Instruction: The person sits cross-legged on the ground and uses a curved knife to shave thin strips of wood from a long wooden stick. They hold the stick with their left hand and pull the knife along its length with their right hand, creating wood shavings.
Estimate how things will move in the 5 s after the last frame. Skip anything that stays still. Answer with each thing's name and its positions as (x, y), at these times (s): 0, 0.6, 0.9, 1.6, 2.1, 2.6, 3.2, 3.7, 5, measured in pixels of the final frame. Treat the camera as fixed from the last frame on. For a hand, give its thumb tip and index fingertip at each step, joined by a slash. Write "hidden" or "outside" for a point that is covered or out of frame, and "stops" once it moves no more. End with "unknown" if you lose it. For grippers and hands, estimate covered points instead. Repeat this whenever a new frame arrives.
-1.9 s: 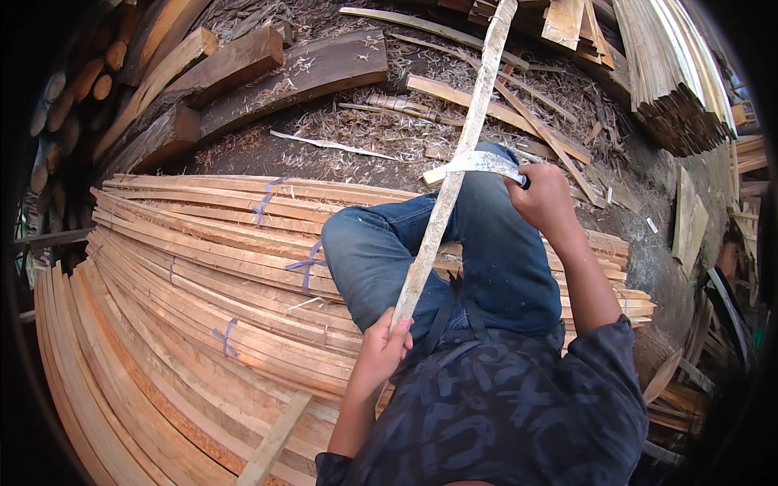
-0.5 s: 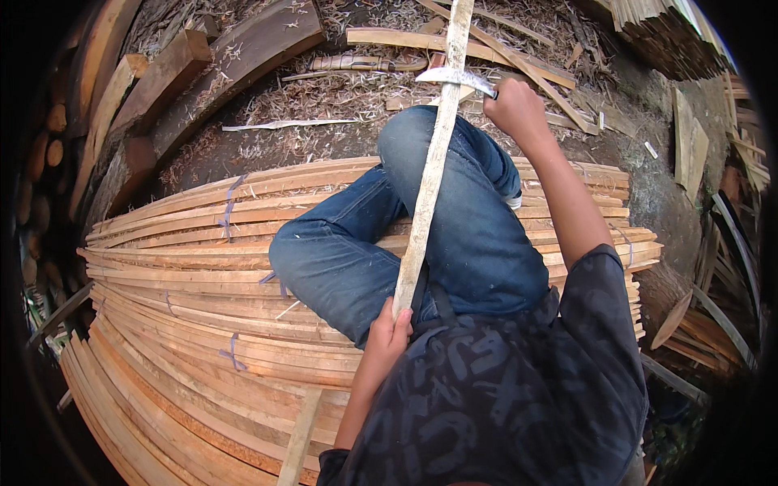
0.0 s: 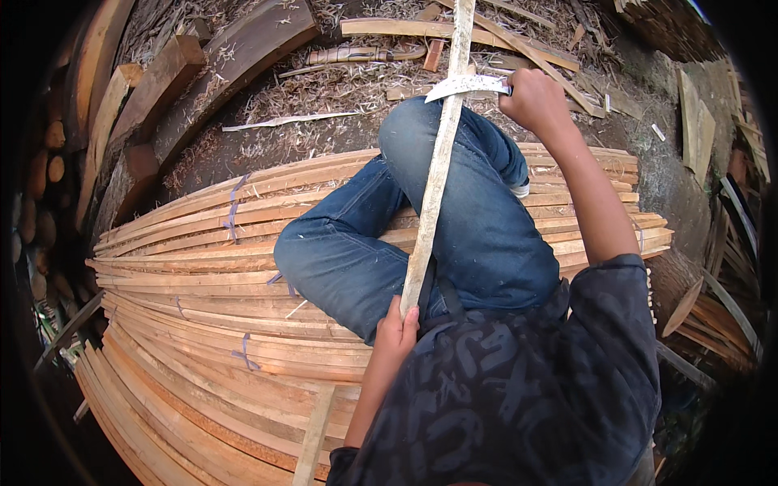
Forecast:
long pale wooden stick: (442, 152) (434, 153) (426, 150) (416, 154) (466, 158) (468, 147) (460, 151) (465, 160) (454, 152)
curved knife with dark handle: (478, 84) (456, 105) (447, 106) (436, 105) (497, 114) (519, 44) (494, 84) (479, 134) (497, 78)
left hand: (413, 308)/(414, 308) (415, 299)/(418, 301) (412, 301)/(417, 302) (410, 307)/(414, 308) (421, 309)/(428, 312) (423, 307)/(426, 320) (424, 303)/(426, 314) (424, 299)/(414, 307) (428, 295)/(409, 296)
right hand: (508, 97)/(511, 92) (491, 103)/(497, 99) (481, 117)/(485, 114) (471, 96)/(482, 95) (507, 129)/(514, 136) (538, 74)/(545, 75) (526, 95)/(534, 93) (508, 146)/(512, 146) (531, 96)/(538, 93)

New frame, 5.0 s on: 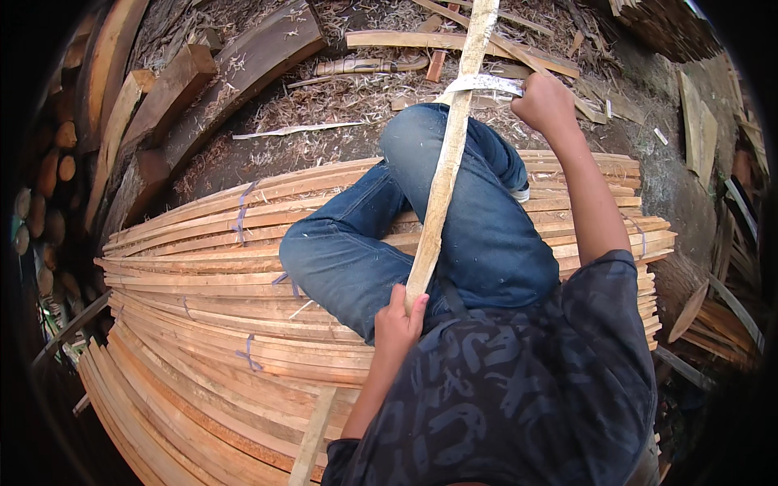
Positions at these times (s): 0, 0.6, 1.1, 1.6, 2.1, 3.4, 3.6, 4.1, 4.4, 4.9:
long pale wooden stick: (450, 156) (449, 152) (445, 156) (453, 151) (440, 135) (445, 129) (444, 129) (448, 134) stops
curved knife with dark handle: (490, 83) (494, 83) (472, 116) (485, 129) (486, 63) (546, 62) (472, 136) (484, 110) (467, 153) (478, 130)
left hand: (426, 294)/(409, 296) (429, 291)/(411, 294) (431, 290)/(413, 295) (434, 288)/(425, 297) (430, 285)/(426, 286) (395, 306)/(391, 307) (396, 304)/(391, 307) (399, 302)/(391, 305) (398, 303)/(391, 305) (406, 294)/(399, 296)
right hand: (523, 98)/(530, 95) (518, 102)/(525, 101) (495, 119)/(505, 120) (492, 148)/(497, 143) (508, 68)/(518, 76) (523, 109)/(529, 118) (499, 161)/(508, 162) (495, 172)/(507, 170) (498, 180)/(501, 167) (509, 174)/(507, 162)

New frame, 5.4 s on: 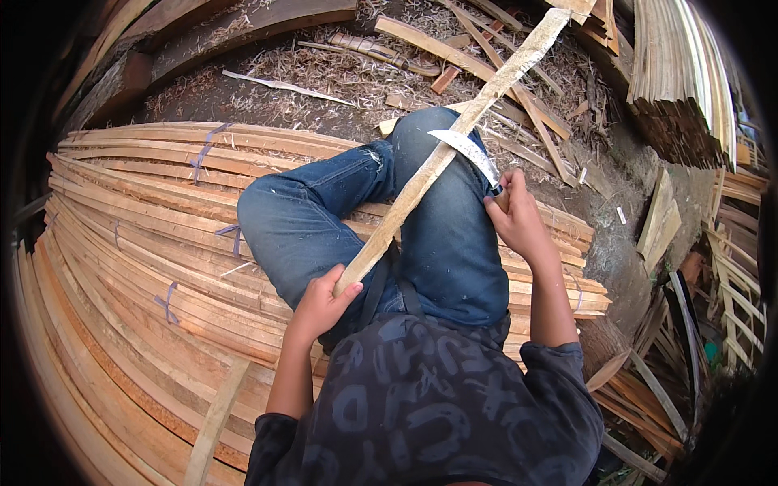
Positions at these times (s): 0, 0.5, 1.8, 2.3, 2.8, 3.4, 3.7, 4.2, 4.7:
long pale wooden stick: (442, 154) (424, 194) (452, 171) (445, 167) (440, 178) (439, 171) (439, 168) (440, 165) (430, 162)
curved knife with dark handle: (477, 156) (465, 180) (585, 127) (509, 99) (464, 163) (501, 105) (471, 117) (513, 97) (454, 133)
left hand: (359, 285)/(348, 283) (386, 277)/(387, 272) (381, 290)/(374, 299) (384, 288)/(379, 297) (377, 297)/(373, 313) (378, 294)/(375, 310) (380, 295)/(374, 309) (380, 291)/(374, 309) (378, 289)/(372, 306)
right hand: (487, 200)/(501, 188) (478, 213)/(485, 204) (575, 143)/(579, 167) (519, 112)/(542, 133) (480, 174)/(508, 187) (506, 123)/(529, 138) (508, 134)/(520, 137) (533, 117)/(537, 117) (491, 147)/(498, 147)

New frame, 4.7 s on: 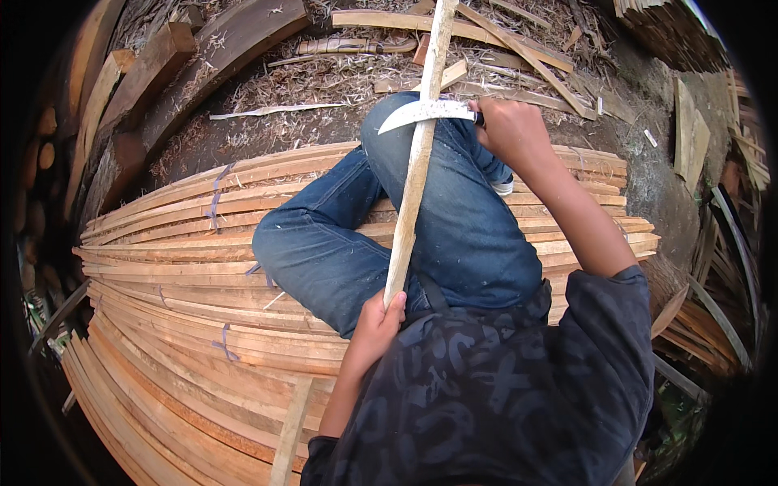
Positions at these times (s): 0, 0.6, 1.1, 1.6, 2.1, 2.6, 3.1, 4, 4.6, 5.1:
long pale wooden stick: (421, 148) (434, 147) (443, 150) (462, 146) (449, 145) (440, 157) (457, 149) (443, 150) (431, 152) (453, 147)
curved knife with dark handle: (438, 109) (438, 89) (479, 49) (572, 30) (515, 59) (476, 110) (478, 97) (494, 46) (467, 100) (543, 49)
left hand: (402, 293)/(402, 310) (403, 292)/(402, 309) (411, 297)/(409, 314) (406, 295)/(400, 302) (382, 315)/(374, 331) (375, 337)/(370, 352) (380, 331)/(371, 351) (379, 324)/(369, 347) stops
right hand: (481, 111)/(489, 109) (462, 122)/(476, 119) (511, 83)/(518, 84) (568, 55)/(580, 74) (539, 82)/(551, 87) (520, 120)/(525, 114) (516, 113)/(517, 103) (524, 76)/(533, 72) (510, 100)/(516, 100) (551, 81)/(558, 87)

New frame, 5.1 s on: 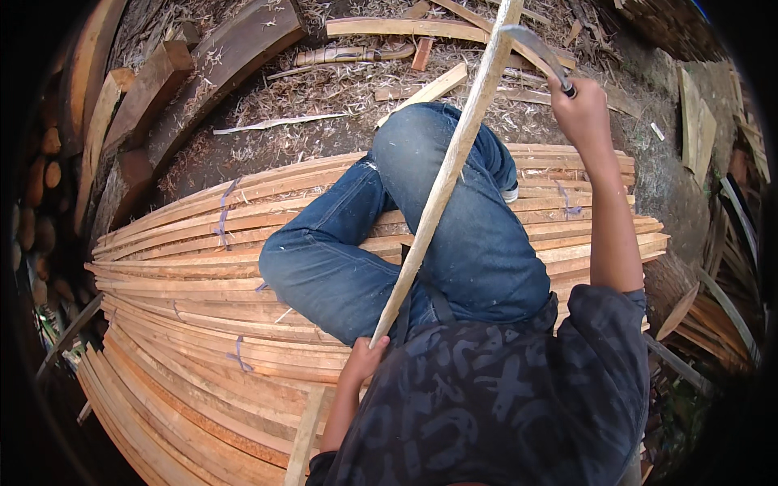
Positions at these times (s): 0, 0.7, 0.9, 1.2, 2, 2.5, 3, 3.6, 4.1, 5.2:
long pale wooden stick: (457, 156) (456, 141) (462, 144) (444, 152) (475, 163) (492, 151) (485, 161) (489, 154) (504, 159) (495, 164)
curved knife with dark handle: (543, 52) (596, 16) (572, 51) (504, 38) (517, 114) (577, 15) (526, 113) (533, 64) (566, 67) (535, 126)
left hand: (386, 335)/(377, 355) (386, 332)/(377, 353) (388, 334)/(380, 354) (385, 333)/(378, 352) (387, 340)/(382, 351) (394, 342)/(383, 345) stops
right hand: (554, 87)/(561, 92) (596, 42)/(605, 49) (580, 87)/(585, 93) (542, 60)/(549, 57) (540, 127)/(549, 134) (596, 51)/(606, 50) (568, 125)/(573, 118) (568, 85)/(574, 81) (589, 97)/(599, 107) (570, 139)/(577, 137)

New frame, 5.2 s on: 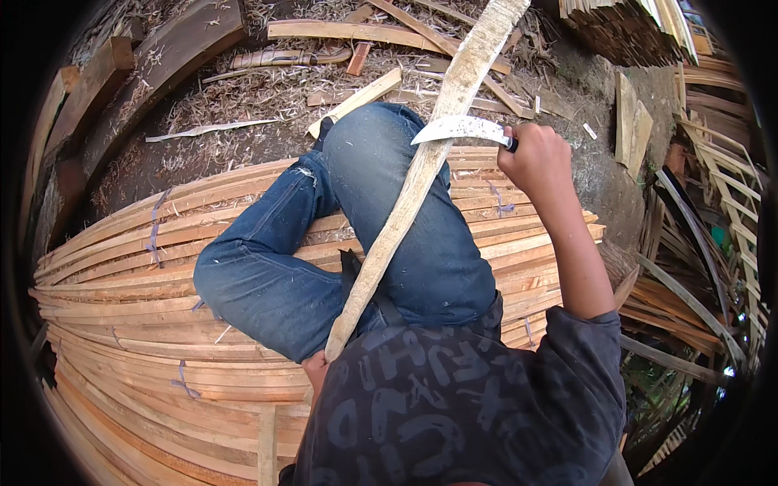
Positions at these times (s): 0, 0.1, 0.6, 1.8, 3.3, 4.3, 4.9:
long pale wooden stick: (425, 168) (419, 165) (413, 156) (380, 159) (365, 152) (378, 152) (378, 157)
curved knife with dark handle: (470, 128) (467, 122) (493, 49) (397, 109) (400, 148) (482, 32) (432, 114)
left hand: (341, 352)/(328, 357) (341, 351)/(329, 355) (347, 347)/(336, 357) (345, 342)/(337, 351) (330, 337)/(330, 352) stops
right hand: (505, 139)/(512, 137) (504, 132)/(514, 130) (523, 87)/(534, 86) (446, 115)/(457, 110) (419, 188)/(430, 181) (492, 49)/(516, 71) (444, 128)/(476, 140)

